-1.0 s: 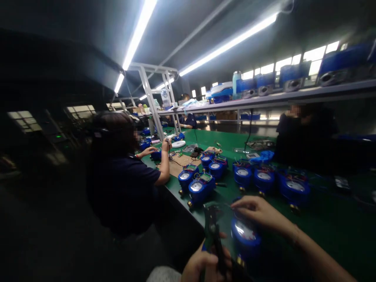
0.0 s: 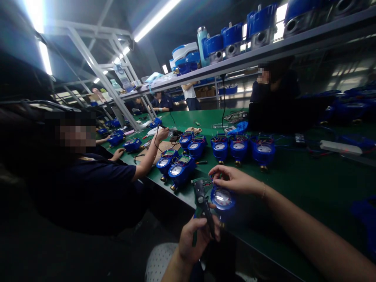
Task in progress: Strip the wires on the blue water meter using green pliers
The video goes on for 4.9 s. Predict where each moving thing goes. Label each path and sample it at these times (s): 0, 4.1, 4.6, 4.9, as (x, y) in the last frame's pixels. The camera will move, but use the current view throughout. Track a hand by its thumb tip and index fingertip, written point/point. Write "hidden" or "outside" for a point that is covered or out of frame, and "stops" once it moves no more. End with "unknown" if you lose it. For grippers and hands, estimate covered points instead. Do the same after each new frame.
blue water meter: (223, 197) (199, 176) stops
blue water meter: (365, 219) (243, 202) (228, 201) (223, 202)
right hand: (214, 182)/(210, 176) (250, 197)/(248, 196) (237, 197)/(245, 192) (239, 195)/(250, 177)

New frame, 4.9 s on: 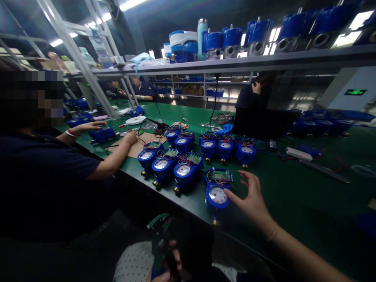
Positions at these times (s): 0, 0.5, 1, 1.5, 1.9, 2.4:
right hand: (228, 190)/(238, 174) (229, 187)/(218, 185) (227, 183)/(218, 186) (226, 187)/(219, 188) (222, 186)/(213, 185) (222, 185)/(219, 186)

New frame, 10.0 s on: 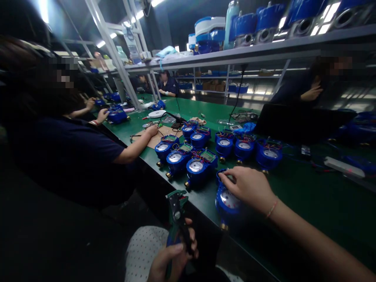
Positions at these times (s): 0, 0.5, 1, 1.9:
green wire stripping pliers: (178, 218) (177, 223) (192, 213) (203, 201)
left hand: (178, 246)/(188, 224) (178, 254)/(187, 229) (194, 242)/(202, 220) (203, 218)/(214, 205)
right hand: (222, 175)/(226, 179) (217, 178)/(218, 178) (221, 179)/(219, 179) (220, 184)/(218, 184)

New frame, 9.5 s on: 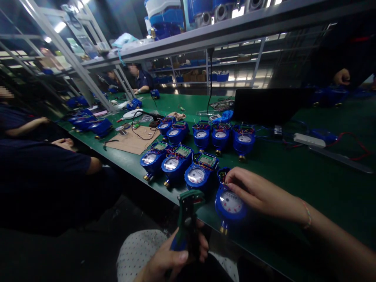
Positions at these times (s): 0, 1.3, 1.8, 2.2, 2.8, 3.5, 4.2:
green wire stripping pliers: (188, 220) (206, 207) (198, 204) (178, 215) (172, 223) (203, 202) (206, 202)
left hand: (186, 258)/(201, 226) (206, 224)/(219, 218) (200, 228)/(211, 212) (180, 243)/(191, 219) (173, 261)/(187, 226) (202, 225)/(216, 210) (204, 220)/(219, 212)
right hand: (231, 188)/(228, 187) (227, 189)/(227, 189) (227, 188)/(225, 188) (238, 169)/(234, 164) (219, 176)/(224, 178) (223, 184)/(222, 183) (226, 185)/(223, 183)

